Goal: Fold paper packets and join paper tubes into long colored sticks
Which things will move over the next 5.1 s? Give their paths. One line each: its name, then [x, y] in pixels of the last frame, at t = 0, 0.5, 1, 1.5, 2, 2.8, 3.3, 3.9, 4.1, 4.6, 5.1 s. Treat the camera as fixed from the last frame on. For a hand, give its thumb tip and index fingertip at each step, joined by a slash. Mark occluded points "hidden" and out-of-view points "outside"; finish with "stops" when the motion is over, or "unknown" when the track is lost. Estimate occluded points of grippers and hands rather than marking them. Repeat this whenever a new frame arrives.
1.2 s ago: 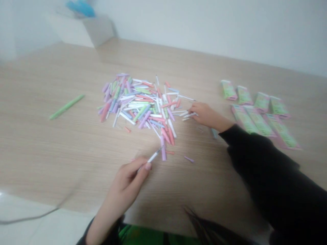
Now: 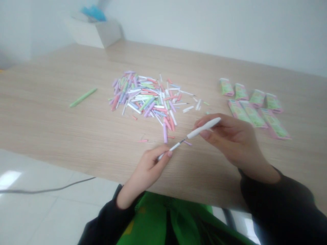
white pen barrel with refill: [170, 150] [168, 155] [171, 156] [178, 159] [195, 144] [198, 139] [194, 144] [203, 139] [201, 143] [199, 141] [189, 152]
white tapered pen barrel: [204, 128] [190, 144] [191, 147] [198, 149] [224, 133] [232, 132] [228, 130] [233, 130] [231, 134] [236, 135] [225, 138]
left hand: [171, 152]/[170, 163] [175, 157]/[178, 160] [177, 158]/[181, 165] [181, 160]/[187, 166] [202, 148]/[196, 142] [205, 144]/[199, 149] [201, 136]/[200, 151] [208, 141]/[203, 146] [207, 142]/[205, 151] [202, 140]/[202, 149] [202, 140]/[202, 160]
right hand: [197, 130]/[196, 129] [186, 149]/[183, 145] [186, 152]/[184, 151] [190, 155]/[189, 152] [212, 137]/[211, 135] [217, 134]/[217, 132] [215, 132]/[214, 131] [216, 132]/[214, 131] [216, 136]/[212, 136] [218, 134]/[218, 137] [212, 138]/[211, 141]

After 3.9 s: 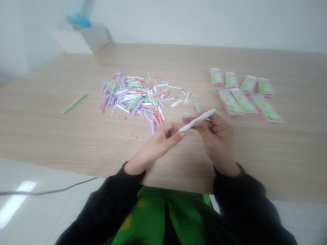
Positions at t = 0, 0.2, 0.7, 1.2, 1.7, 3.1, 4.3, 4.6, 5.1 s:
white pen barrel with refill: [182, 129] [181, 134] [180, 132] [169, 143] [178, 133] [171, 134] [174, 151] [184, 156] [177, 156]
white tapered pen barrel: [203, 117] [199, 120] [202, 120] [194, 125] [193, 124] [193, 124] [186, 129] [190, 127] [184, 130]
left hand: [186, 130]/[185, 137] [184, 131]/[186, 141] [181, 130]/[184, 139] [181, 130]/[183, 150] [183, 134]/[182, 136] [179, 132]/[183, 136] [172, 171]/[186, 137] [186, 178]/[194, 147] [178, 177]/[190, 144]
right hand: [192, 121]/[192, 121] [190, 125]/[189, 125] [189, 122]/[194, 125] [185, 127]/[188, 130] [182, 128]/[186, 131] [184, 128]/[184, 126] [188, 122]/[185, 125] [190, 122]/[185, 123] [185, 123]/[183, 124]

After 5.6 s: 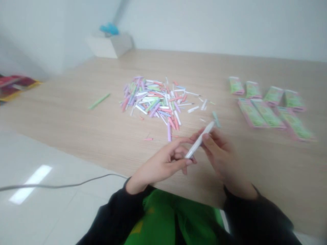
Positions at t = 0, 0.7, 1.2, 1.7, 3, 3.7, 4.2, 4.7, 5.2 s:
white pen barrel with refill: [193, 150] [95, 103] [98, 100] [90, 96] hidden [70, 114] stops
white tapered pen barrel: [206, 133] [103, 99] [106, 96] [87, 86] [86, 102] [81, 104] stops
green pen: [100, 101] [100, 101] [98, 97] [86, 90] [76, 110] [72, 108] stops
purple tapered pen barrel: hidden hidden hidden hidden hidden [126, 94] [124, 96] [121, 99] [122, 98]
left hand: [194, 164]/[198, 142] [98, 108]/[100, 108] [101, 101]/[94, 96] [95, 92]/[95, 93] [89, 104]/[71, 98] [128, 100]/[127, 105] [125, 100]/[125, 106] [117, 101]/[118, 99] [118, 103]/[119, 104]
right hand: [200, 133]/[197, 133] [188, 151]/[182, 152] [187, 154]/[182, 157] [188, 154]/[183, 156] [188, 153]/[184, 155] stops

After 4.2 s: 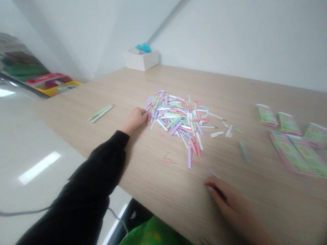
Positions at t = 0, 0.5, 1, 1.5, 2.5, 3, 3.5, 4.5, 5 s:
purple tapered pen barrel: [148, 108] [144, 110] [146, 110] [146, 115] stops
tiny pale pen clicker piece: hidden hidden hidden [141, 107] hidden hidden hidden hidden [201, 145]
left hand: [147, 112]/[146, 118] [140, 112]/[140, 109] [140, 114]/[141, 115] [139, 110]/[140, 107] [146, 121]/[144, 123] [142, 113]/[145, 111] [142, 113]/[146, 115] [149, 111]/[151, 113] [201, 141]/[199, 146]
right hand: [209, 187]/[204, 189] [210, 188]/[204, 189] [210, 187]/[206, 190] [210, 187]/[205, 189] [210, 186]/[205, 188] [173, 123]/[166, 125] unknown

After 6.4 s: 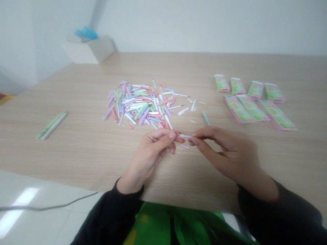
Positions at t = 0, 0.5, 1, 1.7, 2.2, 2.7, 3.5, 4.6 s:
small thin purple pen plunger: [185, 137] [184, 143] [190, 136] [194, 136] [195, 127] hidden hidden hidden
purple pen barrel: hidden hidden [146, 112] [147, 111] [184, 130] [181, 126] [135, 118] [112, 134]
left hand: [179, 134]/[180, 138] [186, 140]/[185, 142] [149, 117]/[148, 122] [150, 112]/[149, 114] [182, 134]/[185, 135] [180, 130]/[185, 129] [135, 115]/[143, 121] [110, 134]/[117, 139]
right hand: [194, 139]/[190, 142] [187, 144]/[177, 140] [193, 139]/[189, 139] [198, 137]/[194, 138] [203, 125]/[197, 127] [190, 129]/[173, 120] [189, 129]/[182, 129] [135, 105]/[132, 108]

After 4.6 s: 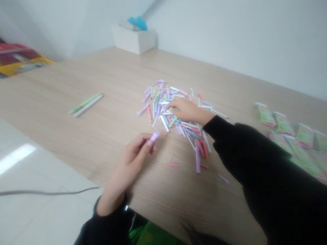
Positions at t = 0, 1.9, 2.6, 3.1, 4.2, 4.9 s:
purple pen barrel: [153, 139] [138, 128] [145, 129] [186, 150] [216, 173] [183, 161]
white pen refill: hidden hidden hidden [228, 127] [226, 168] [186, 151]
left hand: [153, 140]/[156, 146] [137, 130]/[141, 137] [145, 131]/[147, 137] [187, 153]/[189, 155] [228, 173]/[219, 182] [188, 158]/[183, 174]

